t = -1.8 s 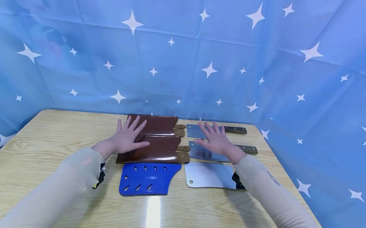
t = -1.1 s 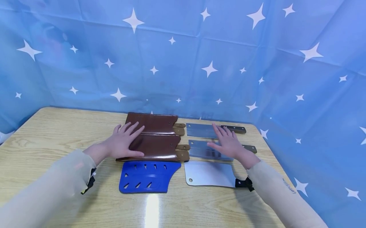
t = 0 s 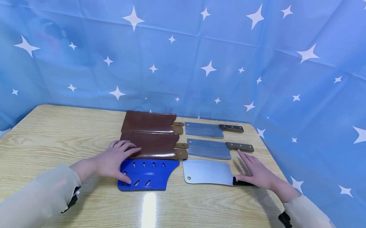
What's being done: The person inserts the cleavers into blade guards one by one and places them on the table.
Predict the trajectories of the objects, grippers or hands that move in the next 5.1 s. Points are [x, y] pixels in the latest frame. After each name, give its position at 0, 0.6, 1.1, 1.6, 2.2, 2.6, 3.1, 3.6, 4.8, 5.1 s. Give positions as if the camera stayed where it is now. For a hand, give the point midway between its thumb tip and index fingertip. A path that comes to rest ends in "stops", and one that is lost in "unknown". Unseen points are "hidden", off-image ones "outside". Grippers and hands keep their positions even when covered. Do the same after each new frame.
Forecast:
blue plastic blade guard: [146, 175] [146, 174] [146, 178] [147, 181] [147, 161] [152, 151] [152, 150] [151, 149] [148, 154] [148, 155]
black-handled cleaver: [218, 174] [219, 174] [221, 172] [223, 172] [230, 166] [226, 160] [222, 158] [218, 163] [215, 167] [213, 166]
left hand: [141, 165] [141, 175] [140, 181] [140, 181] [139, 162] [143, 155] [143, 154] [143, 153] [140, 157] [140, 157]
right hand: [242, 163] [246, 178] [252, 184] [258, 183] [267, 177] [263, 170] [258, 169] [255, 170] [253, 172] [250, 170]

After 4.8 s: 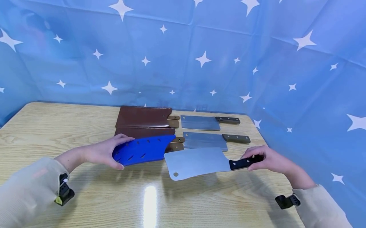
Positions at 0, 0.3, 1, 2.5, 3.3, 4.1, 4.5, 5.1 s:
blue plastic blade guard: [142, 150] [142, 150] [143, 151] [149, 153] [157, 157] [153, 163] [153, 166] [152, 171]
black-handled cleaver: [211, 161] [209, 159] [206, 151] [197, 152] [177, 156] [174, 161] [174, 166] [173, 170]
left hand: [134, 153] [134, 153] [137, 153] [141, 156] [150, 158] [147, 164] [147, 168] [148, 173]
right hand: [249, 164] [246, 162] [241, 156] [231, 158] [211, 162] [219, 168] [218, 173] [216, 177]

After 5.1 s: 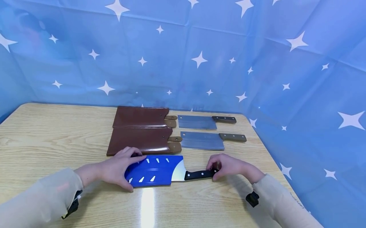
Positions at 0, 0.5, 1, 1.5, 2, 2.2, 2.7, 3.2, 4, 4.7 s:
cleaver with light wooden handle: [209, 141] [209, 141] [209, 141] [209, 140] [212, 141] [213, 139] [216, 132] [210, 136] [204, 138] [194, 136]
left hand: [146, 173] [143, 144] [140, 136] [140, 139] [135, 145] [136, 146] [135, 145] [134, 140] [139, 140] unknown
right hand: [214, 175] [221, 152] [234, 134] [234, 138] [238, 140] [240, 140] [245, 135] [240, 135] [232, 134] [221, 130]

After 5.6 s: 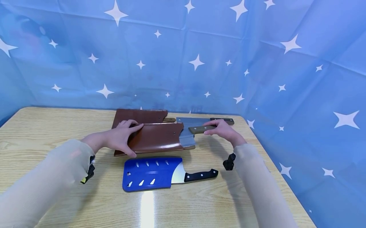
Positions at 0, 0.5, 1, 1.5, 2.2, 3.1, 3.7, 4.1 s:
left hand: [144, 139] [146, 137] [147, 136] [150, 137] [149, 140] [145, 143] [137, 117] [138, 113]
right hand: [208, 129] [203, 128] [201, 128] [195, 130] [194, 134] [192, 138] [203, 129] [211, 129]

